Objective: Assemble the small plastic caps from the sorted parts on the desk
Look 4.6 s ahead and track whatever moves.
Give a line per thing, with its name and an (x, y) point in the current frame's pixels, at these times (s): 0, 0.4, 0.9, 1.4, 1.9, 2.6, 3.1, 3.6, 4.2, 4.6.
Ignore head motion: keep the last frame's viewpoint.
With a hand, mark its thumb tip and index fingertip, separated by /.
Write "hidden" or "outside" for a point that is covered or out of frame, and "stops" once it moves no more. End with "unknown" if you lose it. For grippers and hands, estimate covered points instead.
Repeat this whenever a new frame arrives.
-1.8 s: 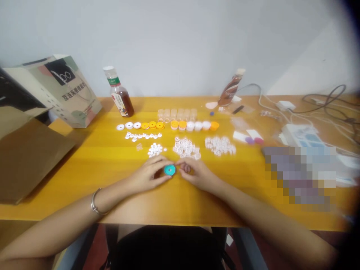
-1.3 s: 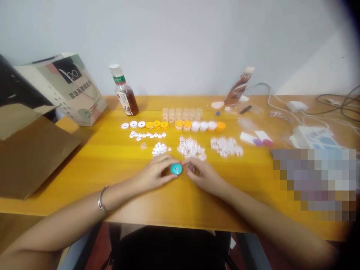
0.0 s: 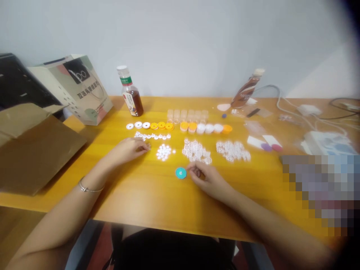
left hand: (146, 150)/(149, 151) (147, 150)/(149, 150) (151, 152)/(151, 153) (180, 169)/(180, 170) (180, 172)/(183, 171) (179, 172)/(181, 171) (182, 171)/(184, 172) (183, 168)/(184, 172) (177, 173)/(182, 171) (176, 173)/(181, 173)
right hand: (192, 173)/(187, 173) (191, 173)/(187, 173) (190, 169)/(187, 170) (181, 171)/(182, 170) (183, 171)/(184, 173) (189, 171)/(189, 172) (183, 180)/(186, 173) stops

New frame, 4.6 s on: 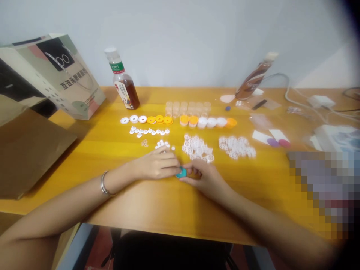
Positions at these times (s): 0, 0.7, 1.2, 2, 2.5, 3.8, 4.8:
left hand: (174, 172)/(181, 172) (169, 182)/(180, 172) (170, 182)/(181, 172) (170, 183)/(181, 173) (170, 182)/(181, 173) (170, 158)/(173, 155) (175, 175)/(180, 172)

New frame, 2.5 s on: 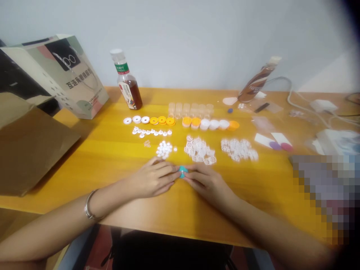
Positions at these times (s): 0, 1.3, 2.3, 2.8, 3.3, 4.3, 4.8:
tiny white plastic insert: hidden hidden hidden hidden (162, 151) (172, 160) (180, 176)
left hand: (172, 183)/(184, 174) (172, 158)/(175, 156) (177, 176)/(182, 173) (176, 177)/(183, 175) (162, 153)/(165, 149) (168, 163)/(172, 160) (176, 178)/(180, 177)
right hand: (188, 178)/(183, 177) (183, 176)/(182, 168) (183, 178)/(185, 173) (183, 178)/(185, 174) (183, 179)/(186, 173) (185, 178)/(180, 168) (185, 178)/(181, 170)

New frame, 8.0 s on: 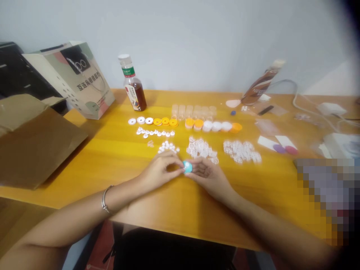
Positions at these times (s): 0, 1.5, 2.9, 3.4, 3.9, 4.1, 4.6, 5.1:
orange plastic cap: (190, 122) (189, 124) (186, 162) (186, 165) (187, 169) stops
left hand: (184, 170)/(186, 169) (186, 126)/(185, 127) (186, 167)/(186, 160) (191, 171)/(187, 165) (191, 176)/(185, 171) (191, 177)/(188, 169) (189, 174)/(189, 167) (188, 174)/(188, 167)

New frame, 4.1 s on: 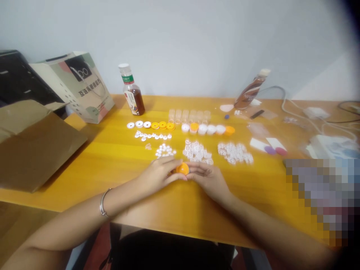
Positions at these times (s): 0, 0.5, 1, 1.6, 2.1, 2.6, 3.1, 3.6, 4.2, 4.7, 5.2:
orange plastic cap: (183, 169) (181, 167) (180, 169) (182, 133) (183, 135) stops
white plastic cap: (186, 127) (186, 127) (186, 127) (186, 127) (184, 125) (179, 158) (184, 159) (185, 166) (182, 169) (178, 177) (182, 179)
left hand: (186, 177)/(184, 170) (184, 174)/(185, 168) (183, 174)/(184, 168) (184, 135)/(179, 136) (182, 126)/(183, 127) (175, 155)/(179, 150) (180, 164)/(187, 153) (184, 170)/(190, 160) (182, 177)/(191, 165) (180, 184)/(186, 175) (184, 187)/(189, 173)
right hand: (186, 175)/(182, 163) (187, 172)/(183, 163) (184, 176)/(181, 166) (187, 174)/(185, 162) (188, 174)/(186, 162) (190, 169)/(189, 158) (189, 170)/(188, 158) (188, 172)/(186, 158) (187, 177)/(186, 164) (194, 173)/(195, 170) (228, 159)/(228, 158)

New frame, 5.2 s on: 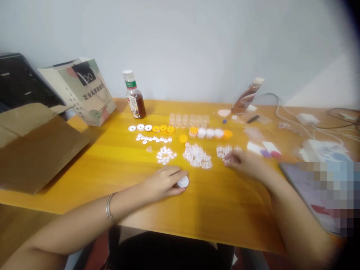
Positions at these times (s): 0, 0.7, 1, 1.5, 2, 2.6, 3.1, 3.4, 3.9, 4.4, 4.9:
translucent white plastic ring: (227, 160) (208, 147) (190, 153) (196, 152) (189, 161) stops
small translucent plastic wheel: hidden hidden (186, 147) (183, 148) (185, 162) (184, 159) (185, 159) (186, 158) (186, 158) stops
left hand: (185, 189)/(189, 175) (181, 150)/(185, 150) (183, 145)/(185, 147) (182, 149)/(182, 150) (185, 163)/(183, 163) (186, 163)/(187, 156) (185, 161)/(188, 156) stops
right hand: (226, 162)/(226, 161) (209, 149)/(206, 144) (192, 150)/(196, 149) (200, 152)/(200, 151) (191, 160)/(191, 160) (190, 161)/(192, 159) (189, 162)/(187, 157) (191, 162)/(188, 157) (190, 162)/(188, 159) (189, 163)/(187, 162) (191, 163)/(191, 159)

